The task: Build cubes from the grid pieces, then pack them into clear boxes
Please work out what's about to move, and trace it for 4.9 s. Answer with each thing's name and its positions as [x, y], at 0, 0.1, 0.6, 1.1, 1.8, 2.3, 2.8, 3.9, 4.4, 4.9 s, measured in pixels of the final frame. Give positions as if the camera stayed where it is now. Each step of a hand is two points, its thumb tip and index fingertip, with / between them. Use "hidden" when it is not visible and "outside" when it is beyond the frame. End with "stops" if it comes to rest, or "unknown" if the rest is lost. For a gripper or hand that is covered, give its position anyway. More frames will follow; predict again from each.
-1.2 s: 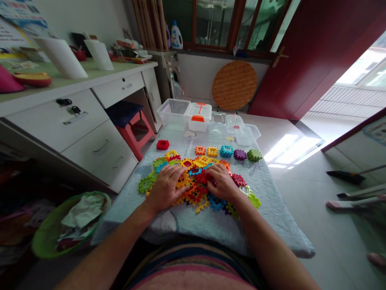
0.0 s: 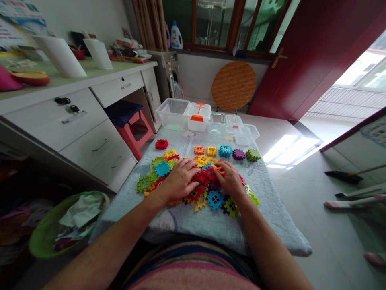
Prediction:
red grid pieces: [206, 174] [206, 174] [207, 171] [202, 168] [209, 170] [211, 170] [210, 171] [211, 172] [214, 170] [214, 168]
left hand: [197, 182]/[201, 173] [195, 178]/[203, 171] [193, 178]/[204, 171] [199, 174]/[207, 162] [208, 183]/[206, 173] [207, 179]/[214, 163] [206, 180]/[217, 160] [207, 179]/[218, 160] [207, 173]/[218, 163] [210, 174]/[218, 165]
right hand: [216, 171]/[213, 166] [217, 171]/[214, 166] [212, 179]/[211, 167] [209, 183]/[206, 166] [229, 169]/[229, 157] [215, 176]/[215, 161] [208, 179]/[209, 168] [209, 179]/[211, 162] [213, 173]/[213, 166] [215, 172]/[216, 170]

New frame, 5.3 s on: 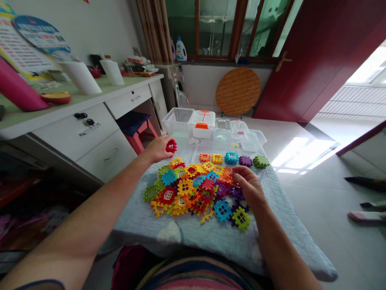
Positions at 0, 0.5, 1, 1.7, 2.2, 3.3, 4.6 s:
red grid pieces: [247, 188] [247, 188] [247, 188] [247, 188] [247, 184] [227, 178] [213, 178]
left hand: [174, 155]/[176, 144] [166, 157]/[171, 149] [166, 158]/[170, 153] [173, 160]/[172, 144] [169, 178]/[168, 170] [166, 169]/[166, 167] [209, 187]/[213, 176]
right hand: [234, 175]/[233, 171] [231, 176]/[231, 174] [234, 175]/[233, 172] [253, 188]/[253, 180] [239, 191]/[240, 178] [228, 184]/[224, 169] [213, 188]/[213, 164]

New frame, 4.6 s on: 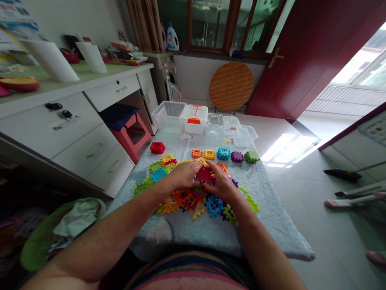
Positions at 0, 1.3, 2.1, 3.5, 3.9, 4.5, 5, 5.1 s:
red grid pieces: [204, 174] [157, 144] stops
yellow grid pieces: hidden [200, 163] [200, 163] [200, 163] [202, 167] [208, 170] [216, 166] [216, 166]
left hand: [200, 183]/[204, 172] [154, 153]/[159, 137] [157, 154]/[162, 148] [196, 173]/[200, 167] [194, 174]/[198, 169] [196, 175]/[200, 169] [195, 182]/[202, 173] [194, 181]/[202, 174]
right hand: [204, 184]/[204, 160] [211, 175]/[211, 160] [211, 175]/[211, 160] [211, 175]/[203, 166] [208, 175]/[206, 175] [210, 176]/[208, 170] [216, 170]/[217, 160] [216, 170]/[217, 161]

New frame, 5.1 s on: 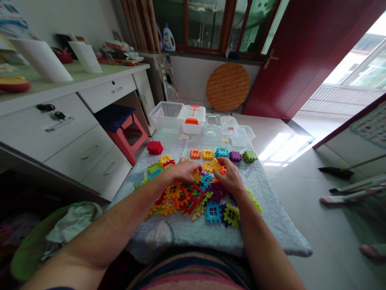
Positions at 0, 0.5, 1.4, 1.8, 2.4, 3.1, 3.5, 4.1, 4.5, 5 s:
yellow grid pieces: [215, 166] [216, 166] [193, 176] [192, 176] [207, 151] stops
left hand: [193, 182]/[201, 174] [197, 183]/[203, 177] [161, 163]/[160, 162] [160, 164]/[159, 162] [160, 164]/[159, 162] [160, 164]/[159, 162] [160, 164]/[159, 162] [160, 164]/[158, 162] [159, 161]/[158, 160] [183, 172]/[182, 168]
right hand: [215, 170]/[216, 161] [215, 171]/[215, 161] [191, 181]/[195, 172] [189, 181]/[194, 172] [207, 158]/[203, 144] [206, 159]/[204, 145] [207, 158]/[206, 151] [207, 172]/[205, 161] [207, 172]/[202, 161] [213, 170]/[208, 159]

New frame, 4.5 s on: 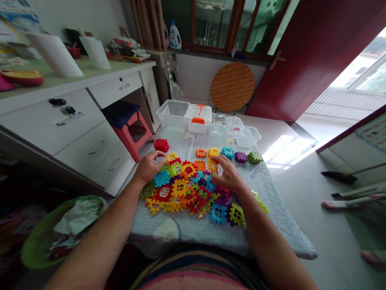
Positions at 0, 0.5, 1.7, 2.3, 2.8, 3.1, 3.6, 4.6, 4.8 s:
yellow window grid pieces: [213, 165] [220, 163] [218, 167] [204, 176] [209, 166] [215, 149] stops
left hand: [167, 158]/[165, 157] [190, 170]/[189, 167] [199, 180]/[204, 177] [169, 168]/[167, 165] [160, 163]/[160, 163] [160, 164]/[160, 164] [160, 165]/[159, 164] [160, 167]/[160, 164] [159, 163]/[157, 160]
right hand: [214, 172]/[210, 160] [220, 170]/[216, 159] [219, 172]/[217, 160] [209, 183]/[200, 171] [210, 172]/[205, 157] [217, 154]/[213, 141] [214, 157]/[212, 143] [218, 163]/[213, 164] [218, 166]/[213, 165]

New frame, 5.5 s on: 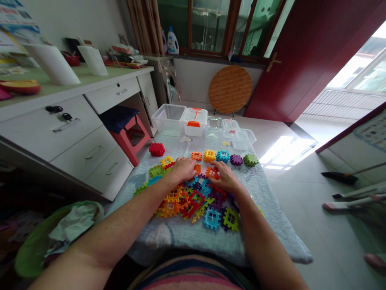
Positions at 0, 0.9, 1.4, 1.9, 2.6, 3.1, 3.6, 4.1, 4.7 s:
orange grid pieces: [212, 172] [206, 171] [201, 173] [201, 169] [195, 155] stops
left hand: [196, 172]/[195, 167] [187, 170]/[185, 167] [153, 163]/[152, 163] [151, 164]/[152, 165] [152, 165]/[153, 166] stops
right hand: [211, 178]/[210, 165] [207, 177]/[205, 166] [198, 179]/[197, 168] [201, 175]/[198, 160] [196, 160]/[194, 149] [197, 160]/[193, 149] [175, 205]/[173, 181] [181, 190]/[180, 180] [199, 175]/[198, 172]

